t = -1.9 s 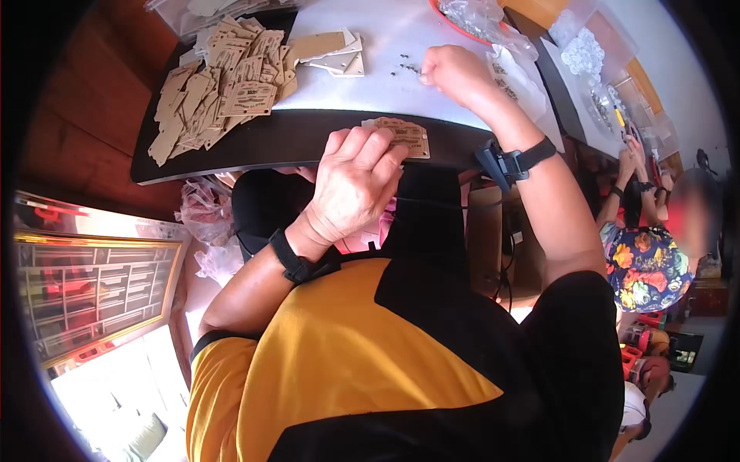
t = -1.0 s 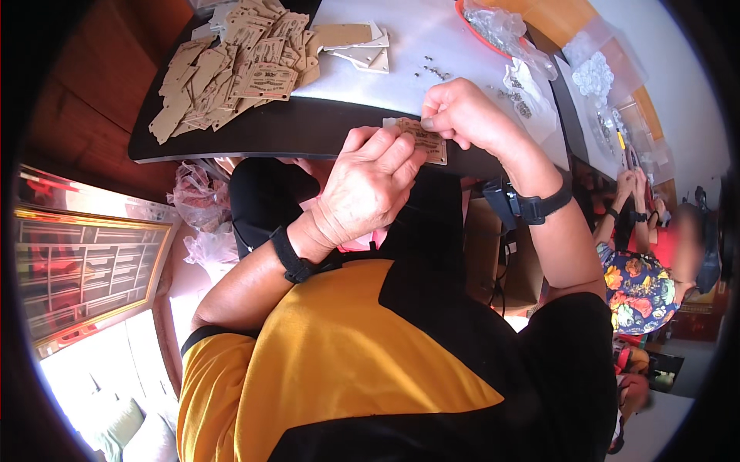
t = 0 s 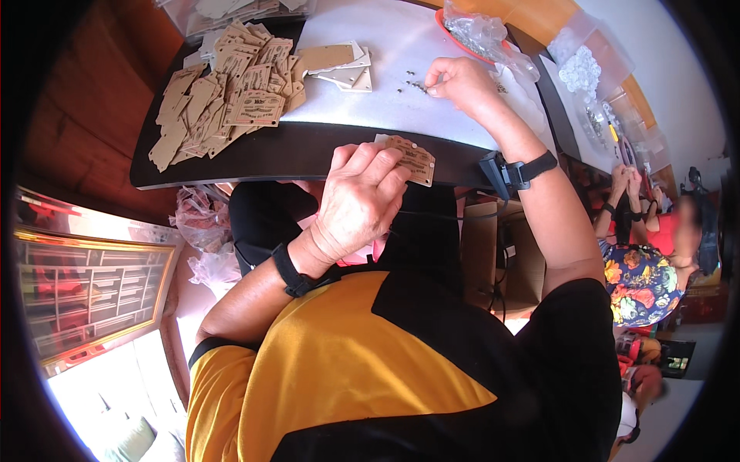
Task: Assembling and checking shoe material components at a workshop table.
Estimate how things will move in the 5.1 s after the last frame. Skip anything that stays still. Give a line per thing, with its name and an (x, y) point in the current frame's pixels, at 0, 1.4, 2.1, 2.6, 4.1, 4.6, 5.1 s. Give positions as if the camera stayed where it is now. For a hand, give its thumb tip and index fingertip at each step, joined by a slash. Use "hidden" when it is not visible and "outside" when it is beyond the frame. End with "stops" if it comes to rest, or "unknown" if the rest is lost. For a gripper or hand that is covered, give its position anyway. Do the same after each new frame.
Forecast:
brown printed label: (325, 57) (325, 57) (325, 57) (329, 56) (349, 38) (411, 135) (399, 183)
left hand: (397, 190)/(406, 173) (391, 192)/(407, 173) outside (309, 79)/(332, 43) (351, 43)/(351, 24) (405, 103)/(421, 107) (375, 116)/(415, 128)
right hand: (431, 90)/(434, 87) (404, 132)/(405, 133) (440, 139)/(443, 134) (436, 156)/(442, 147) (426, 149)/(433, 140) (413, 123)/(425, 87) (437, 127)/(437, 104)

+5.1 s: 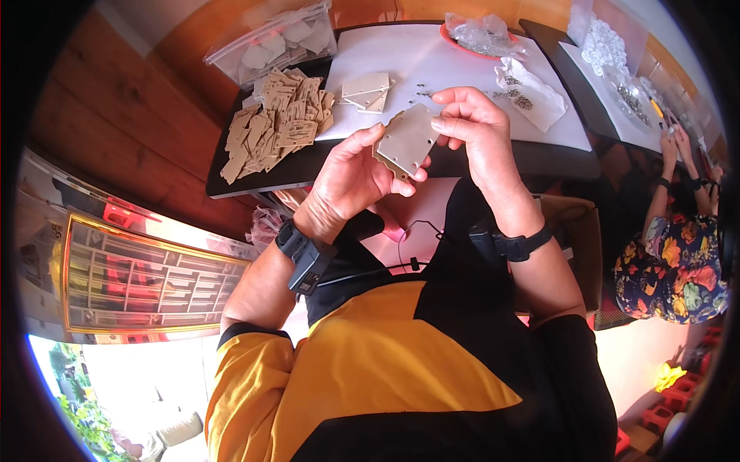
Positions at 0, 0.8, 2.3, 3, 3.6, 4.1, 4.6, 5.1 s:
brown printed label: (397, 167) (399, 150) (397, 130) (387, 129) (426, 145) hidden hidden hidden
white backing piece with holes: (408, 139) (427, 119) (435, 120) (419, 122) (410, 125) (418, 143) (417, 150) (423, 146)
left hand: (374, 121)/(418, 127) (379, 131)/(420, 133) (375, 122)/(387, 117) (387, 129)/(402, 120) (402, 141)/(398, 121) (398, 147)/(396, 132) (393, 159)/(400, 142) (409, 150)/(418, 132)
right hand: (435, 121)/(433, 102) (453, 119)/(452, 110) (475, 123)/(472, 117) (442, 164)/(438, 152) (430, 114)/(423, 96) (435, 136)/(436, 126) (440, 155)/(443, 141) (436, 153)/(438, 142)

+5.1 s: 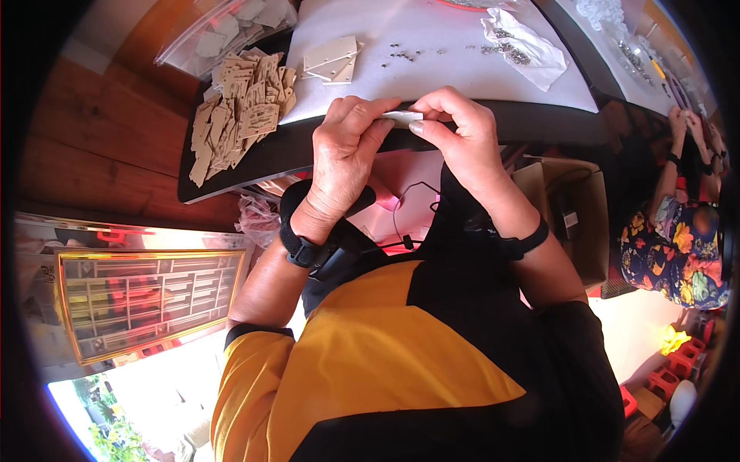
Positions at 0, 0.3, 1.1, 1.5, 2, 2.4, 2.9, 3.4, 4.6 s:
white backing piece with holes: (401, 118) (401, 113) (392, 119) (392, 120) (398, 144) (398, 149) (400, 152) (399, 156) (413, 128)
left hand: (386, 125)/(394, 102) (385, 124)/(390, 90) (362, 128)/(372, 106) (362, 128)/(374, 106) (364, 145)/(379, 124) (367, 151)/(376, 129) (369, 149)/(376, 130) (372, 153)/(378, 134) (406, 129)/(412, 108)
right hand: (419, 125)/(419, 112) (417, 120)/(421, 108) (420, 123)/(419, 112) (421, 121)/(419, 108) (432, 124)/(429, 118) (431, 128)/(429, 120) (438, 133)/(436, 127) (436, 135)/(433, 128) (430, 130)/(428, 118)

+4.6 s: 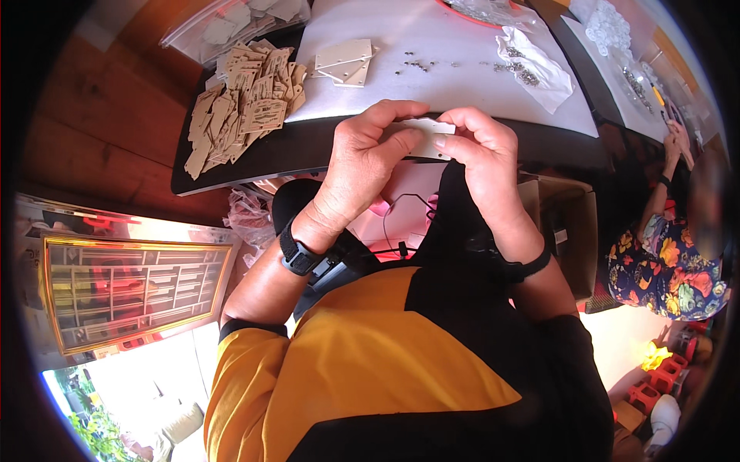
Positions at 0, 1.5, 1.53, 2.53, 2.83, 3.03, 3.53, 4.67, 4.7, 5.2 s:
white backing piece with holes: (423, 137) (396, 132) (396, 132) (397, 126) (397, 123) (397, 127) (397, 126) (413, 129) (414, 129) (419, 132)
left hand: (417, 138)/(424, 117) (387, 122)/(389, 116) (387, 121)/(389, 116) (386, 115)/(389, 109) (387, 113)/(389, 108) (387, 115)/(387, 107) (390, 117)/(388, 107) (399, 125)/(399, 114) (400, 127)/(399, 115) (400, 135)/(401, 121)
right hand: (439, 140)/(439, 129) (463, 68)/(468, 67) (462, 69)/(467, 67) (465, 66)/(466, 64) (431, 90)/(435, 91) (408, 106)/(414, 104) (406, 107)/(412, 105) (437, 113)/(429, 106) (439, 114)/(430, 107) (455, 74)/(458, 75)

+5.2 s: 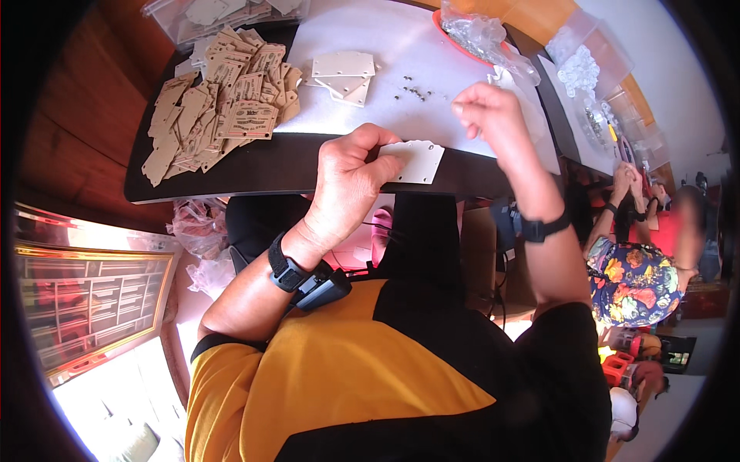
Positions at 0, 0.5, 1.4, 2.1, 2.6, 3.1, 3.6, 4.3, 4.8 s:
right hand: (449, 107)/(449, 108) (447, 95)/(456, 94) (453, 95)/(451, 92) (413, 135)/(415, 130) (408, 138)/(412, 132) (414, 137)/(412, 131) (411, 145)/(411, 142) (467, 94)/(467, 93) (467, 99)/(467, 95)

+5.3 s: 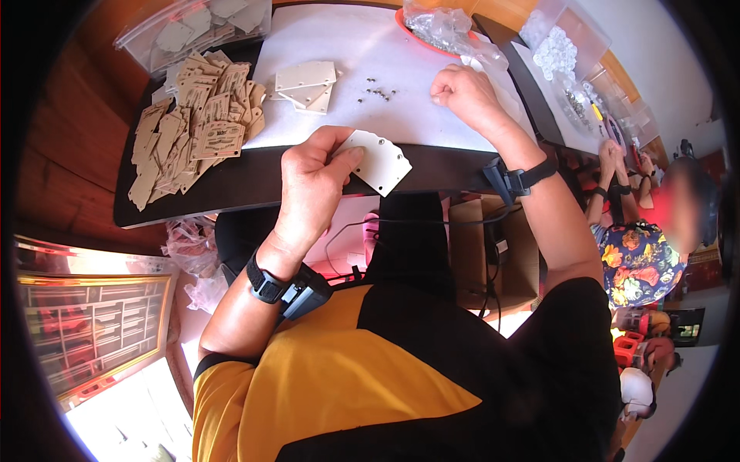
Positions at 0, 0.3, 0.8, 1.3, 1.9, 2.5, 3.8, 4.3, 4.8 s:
brown printed label: hidden hidden hidden hidden hidden hidden hidden (356, 156) (386, 166)
white backing piece with holes: (376, 161) (377, 156) (376, 162) (370, 156) (372, 153) (380, 170) (391, 149) hidden hidden
left hand: (360, 153)/(360, 139) (363, 148)/(361, 135) (363, 148)/(361, 136) (359, 154)/(362, 131) (355, 151)/(359, 130) (346, 160)/(376, 100) (397, 205)/(420, 175) (339, 160)/(335, 132) (380, 184)/(385, 163)
right hand: (436, 97)/(438, 96) (431, 101)/(433, 98) (365, 135)/(370, 130) (366, 138)/(367, 131) (360, 133)/(366, 118) (374, 142)/(372, 141) (401, 140)/(394, 141) (378, 152)/(381, 143) (415, 97)/(415, 94)

